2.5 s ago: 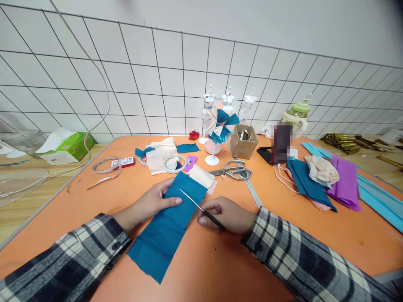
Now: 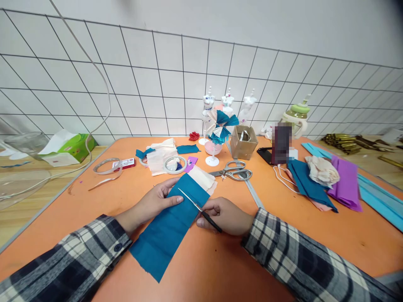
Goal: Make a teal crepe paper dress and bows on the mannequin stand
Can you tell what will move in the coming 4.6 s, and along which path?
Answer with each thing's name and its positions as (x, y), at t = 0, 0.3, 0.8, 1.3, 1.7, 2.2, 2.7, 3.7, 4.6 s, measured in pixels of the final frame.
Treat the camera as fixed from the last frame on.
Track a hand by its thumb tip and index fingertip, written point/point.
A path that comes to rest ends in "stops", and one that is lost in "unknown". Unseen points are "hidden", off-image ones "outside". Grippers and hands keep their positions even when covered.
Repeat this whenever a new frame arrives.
left hand: (185, 197)/(191, 178) (186, 198)/(191, 178) (184, 196)/(191, 178) (184, 195)/(191, 181) (181, 191)/(189, 181) (182, 193)/(188, 180) (179, 185)/(183, 176) (187, 196)/(189, 175) (185, 188)/(182, 192)
right hand: (194, 230)/(201, 227) (193, 232)/(195, 226) (192, 229)/(202, 223) (191, 231)/(198, 224) (194, 229)/(197, 224) (195, 230)/(197, 225) (194, 226)/(196, 222) (194, 226)/(203, 226) (195, 222)/(208, 221)

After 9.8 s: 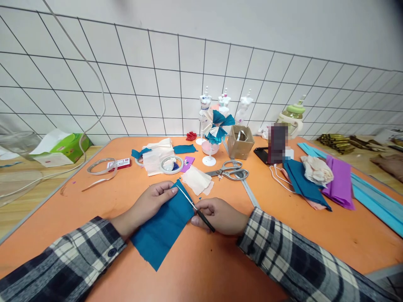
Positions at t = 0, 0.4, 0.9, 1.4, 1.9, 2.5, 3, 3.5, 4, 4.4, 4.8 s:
left hand: (181, 189)/(175, 198) (181, 189)/(177, 197) (181, 190)/(177, 199) (182, 191)/(176, 200) (182, 192)/(177, 201) (183, 192)/(180, 201) (182, 193)/(180, 202) stops

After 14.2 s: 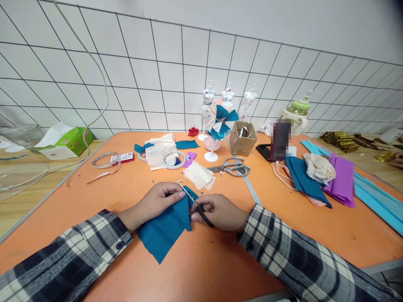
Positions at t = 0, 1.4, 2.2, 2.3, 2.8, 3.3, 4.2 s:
teal crepe paper sheet: (164, 226) (164, 224) (164, 224) (163, 224) (164, 224) (163, 225) (160, 218)
black-handled scissors: (198, 207) (198, 205) (198, 207) (197, 207) (198, 208) (197, 204) (210, 175)
small teal crepe paper strip: (192, 194) (194, 192) (195, 195) (194, 194) (195, 195) (193, 190) (200, 178)
left hand: (187, 193)/(185, 202) (183, 188)/(180, 198) (183, 192)/(181, 201) (183, 192)/(181, 201) (184, 194)/(183, 202) (184, 192)/(180, 202) (174, 177)/(172, 184)
right hand: (190, 220)/(194, 217) (191, 221)/(197, 219) (190, 226)/(194, 220) (190, 225)/(193, 220) (190, 226)/(195, 220) (189, 220)/(189, 212) (213, 184)/(208, 173)

